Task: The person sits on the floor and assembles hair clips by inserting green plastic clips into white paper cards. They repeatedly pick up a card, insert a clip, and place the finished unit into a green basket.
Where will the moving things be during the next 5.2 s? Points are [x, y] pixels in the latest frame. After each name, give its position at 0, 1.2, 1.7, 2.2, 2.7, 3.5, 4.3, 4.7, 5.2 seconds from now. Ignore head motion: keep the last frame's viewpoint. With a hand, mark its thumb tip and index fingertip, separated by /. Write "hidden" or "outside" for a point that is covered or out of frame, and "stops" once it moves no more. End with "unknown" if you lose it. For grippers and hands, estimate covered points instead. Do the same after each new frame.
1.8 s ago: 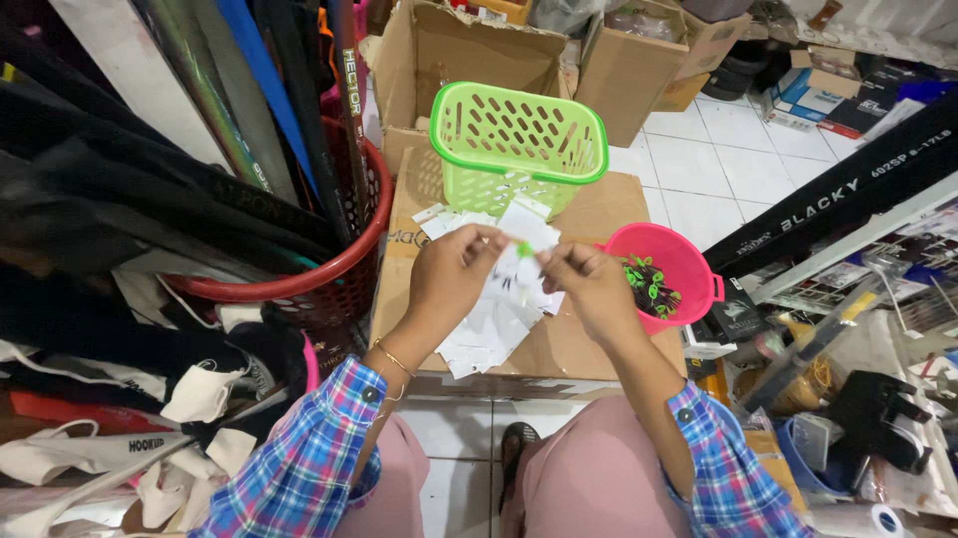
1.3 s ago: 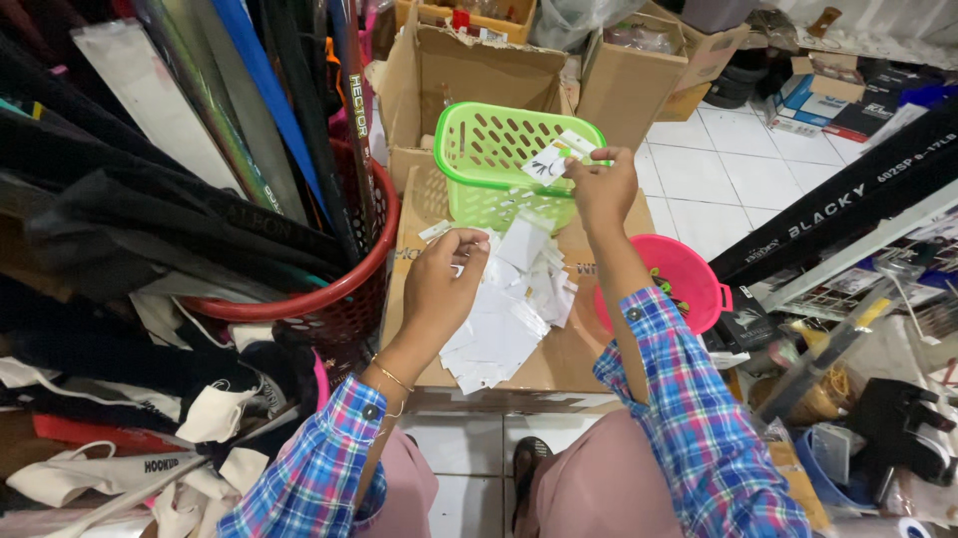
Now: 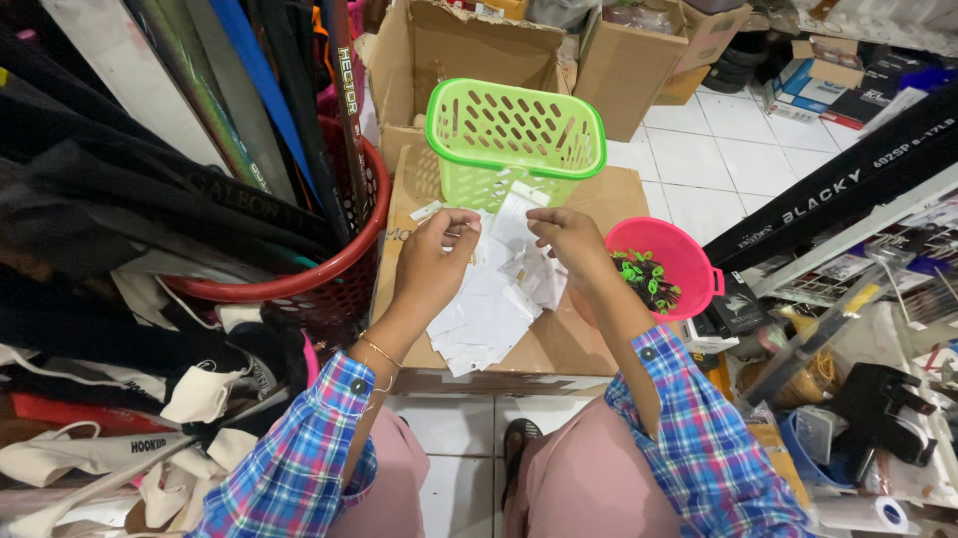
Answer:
white card packet with clear sleeve: [518, 215] [536, 208] [555, 195] [526, 217] [520, 244] [529, 270] [518, 256] [515, 246] [532, 256]
left hand: [475, 227]/[477, 222] [483, 258]/[476, 255] [472, 274]/[457, 262] [512, 242]/[512, 230] [517, 247]/[508, 259] [508, 242]/[527, 257] [547, 282]/[533, 241] [544, 270]/[526, 229] [537, 270]/[533, 245]
right hand: [533, 226]/[531, 214] [551, 215]/[557, 197] [569, 204]/[576, 188] [533, 224]/[543, 198] [519, 244]/[519, 231] [534, 246]/[528, 247] [528, 244]/[544, 248] [531, 251]/[523, 244] [521, 269]/[524, 262]

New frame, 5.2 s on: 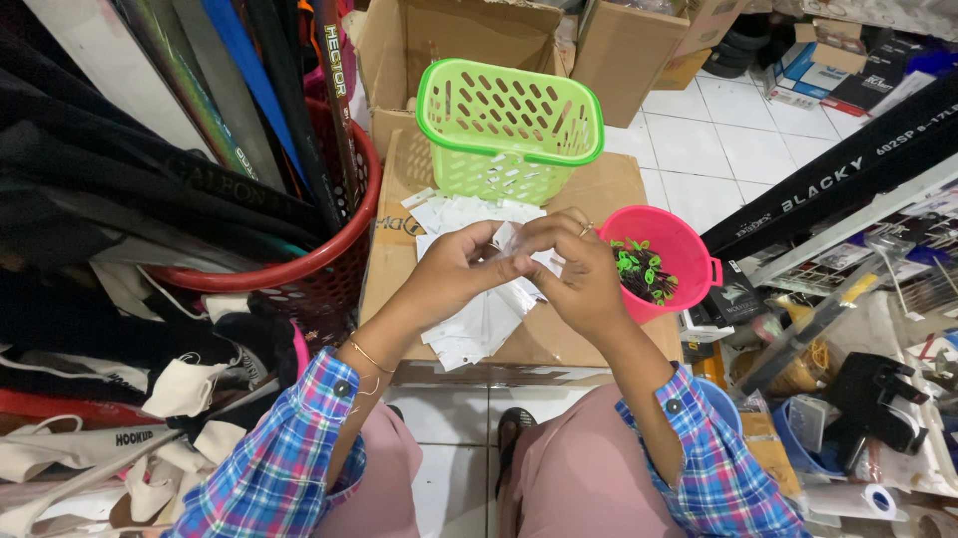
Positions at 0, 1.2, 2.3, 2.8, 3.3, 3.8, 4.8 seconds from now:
white card packet with clear sleeve: [521, 248] [512, 263] [532, 278] [531, 274] [517, 258] [525, 260] [516, 244]
left hand: [529, 261]/[526, 234] [524, 271]/[528, 283] [528, 289]/[531, 281] [530, 293]/[534, 277] [525, 280]/[530, 265] [527, 277]/[531, 266] [523, 262]/[524, 246]
right hand: [512, 260]/[516, 253] [519, 274]/[519, 264] [539, 263]/[531, 262] [538, 265]/[533, 243] [642, 230]/[643, 224] [652, 285]/[650, 266] [676, 224]/[675, 210]

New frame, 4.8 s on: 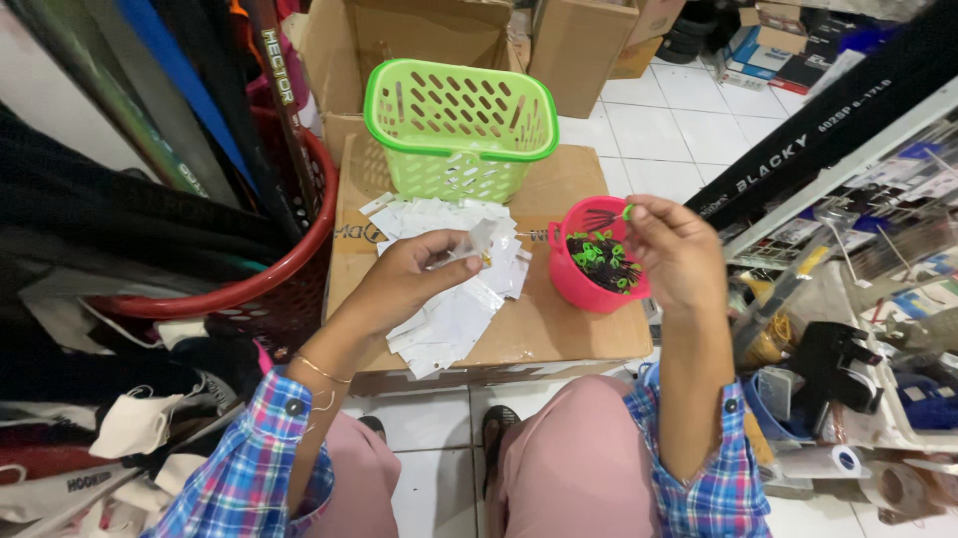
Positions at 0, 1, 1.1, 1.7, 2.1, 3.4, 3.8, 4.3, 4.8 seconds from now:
white card packet with clear sleeve: [474, 245] [476, 262] [474, 261] [476, 264] [476, 264] [491, 273] [492, 274] stops
green clip with black prongs: [611, 218] [527, 250] [525, 252] [526, 261] [527, 272] [508, 271] [509, 273] [503, 271] [489, 288]
left hand: [482, 263]/[485, 247] [500, 276]/[492, 223] [497, 274]/[489, 220] [497, 280]/[490, 228] [497, 282]/[490, 227] [507, 296]/[503, 239] [506, 300]/[502, 241] [505, 301]/[502, 242] [514, 303]/[508, 246]
right hand: [634, 213]/[632, 200] [536, 247]/[531, 237] [533, 248]/[529, 239] [533, 253]/[531, 243] [525, 259]/[512, 244] [524, 270]/[524, 258] [529, 272]/[525, 258] [533, 270]/[529, 251] [509, 275]/[514, 263]

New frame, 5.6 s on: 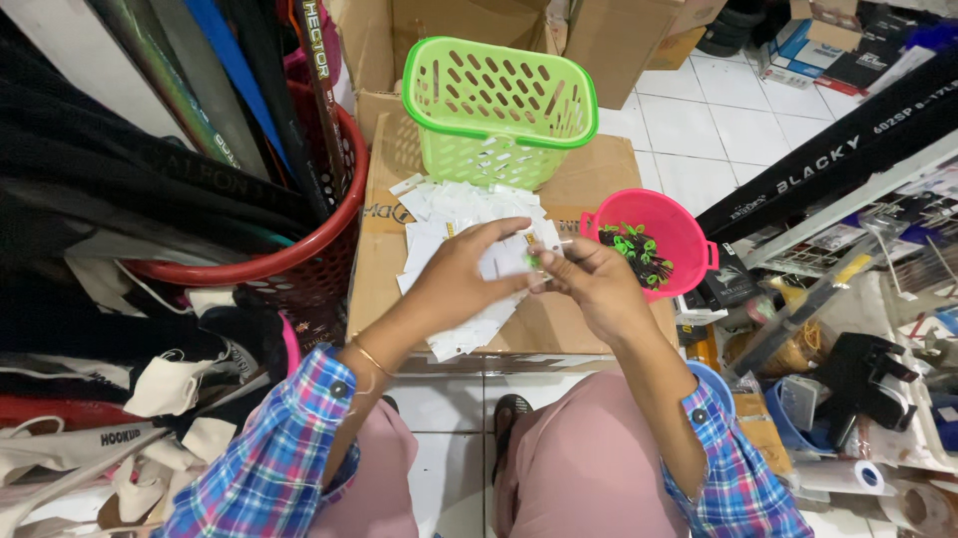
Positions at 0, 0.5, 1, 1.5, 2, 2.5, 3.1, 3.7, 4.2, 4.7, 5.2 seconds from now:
white card packet with clear sleeve: [519, 256] [529, 266] [515, 265] [524, 262] [511, 248] [527, 107] hidden hidden hidden hidden hidden
green clip with black prongs: [528, 265] [535, 271] [523, 256] [533, 264] [513, 245] [536, 115] hidden hidden hidden hidden hidden
white card packet with clear sleeve: hidden hidden hidden hidden hidden hidden hidden hidden [499, 213] [523, 241] [523, 254]
left hand: [536, 278]/[529, 219] [503, 266]/[509, 249] [504, 233]/[495, 229] [515, 251]/[512, 249] [489, 230]/[482, 232] [460, 199]/[452, 176] [480, 214]/[474, 196] [468, 211]/[464, 191] [484, 191]/[496, 202] [506, 230]/[520, 240] [524, 244]/[524, 231]
right hand: [538, 253]/[534, 249] [566, 236]/[558, 243] [567, 225]/[528, 236] [531, 252]/[533, 254] [552, 214]/[552, 202] [561, 112]/[561, 95] [571, 140]/[565, 128] [471, 256]/[474, 242] [520, 208]/[518, 197] [538, 225]/[533, 222] [537, 236]/[533, 227]

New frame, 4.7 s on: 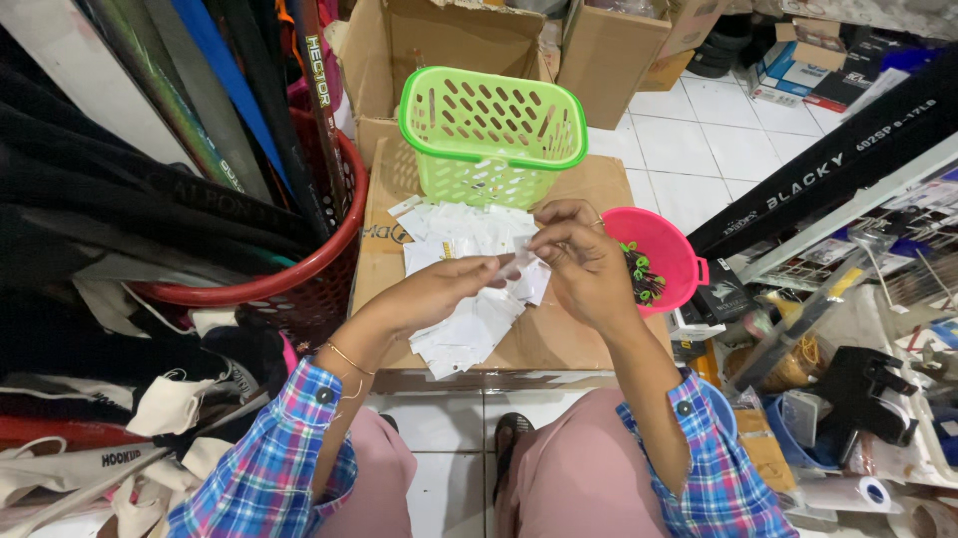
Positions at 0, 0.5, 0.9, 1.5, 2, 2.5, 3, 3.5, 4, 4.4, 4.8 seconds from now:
white card packet with clear sleeve: [518, 263] [519, 275] [503, 294] [509, 265] [512, 266] [511, 269] [497, 268] stops
left hand: [500, 253]/[515, 262] [519, 265]/[519, 252] [510, 264]/[509, 259] [522, 311]/[502, 227] [513, 293]/[508, 231] [516, 287]/[509, 237] [516, 282]/[504, 234] stops
right hand: [533, 247]/[527, 244] [532, 258]/[528, 249] [537, 259]/[530, 244] [533, 260]/[537, 232] [533, 264]/[543, 225] [548, 245]/[553, 213] [633, 258]/[631, 250] [611, 264]/[614, 262] [644, 239]/[645, 237] [658, 230]/[658, 230] [660, 229]/[659, 228]

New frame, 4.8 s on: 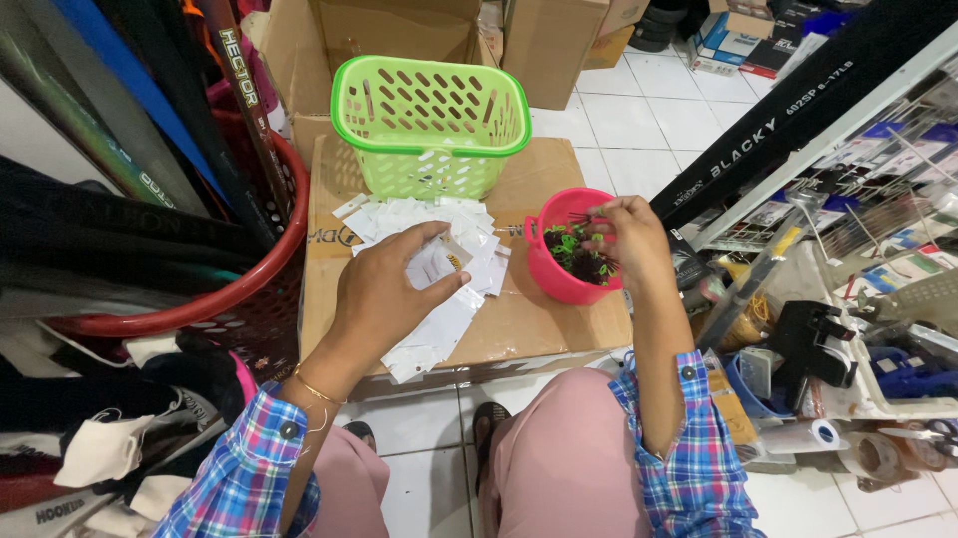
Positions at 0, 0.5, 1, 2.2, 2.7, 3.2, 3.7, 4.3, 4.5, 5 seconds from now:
white card packet with clear sleeve: [437, 262] [449, 266] [456, 267] [454, 270] [462, 275] [465, 277] [468, 277] [468, 275] [468, 271] [462, 268]
green clip with black prongs: [591, 226] [515, 236] [499, 249] [492, 264] [499, 270] [501, 271] [506, 269] [505, 275] [505, 272] [519, 241]
left hand: [461, 273]/[443, 224] [468, 280]/[454, 225] [468, 287]/[461, 231] [466, 291]/[456, 232] [468, 301]/[464, 241] [472, 302]/[468, 246] [475, 303]/[471, 243] [473, 303]/[481, 240] [472, 302]/[478, 236] [472, 294]/[470, 226]
right hand: [607, 207]/[606, 205] [539, 227]/[537, 213] [518, 242]/[515, 229] [502, 272]/[497, 256] [503, 272]/[499, 249] [506, 276]/[501, 250] [510, 269]/[506, 240] [507, 274]/[508, 258] [507, 274]/[509, 255] [533, 244]/[535, 228]

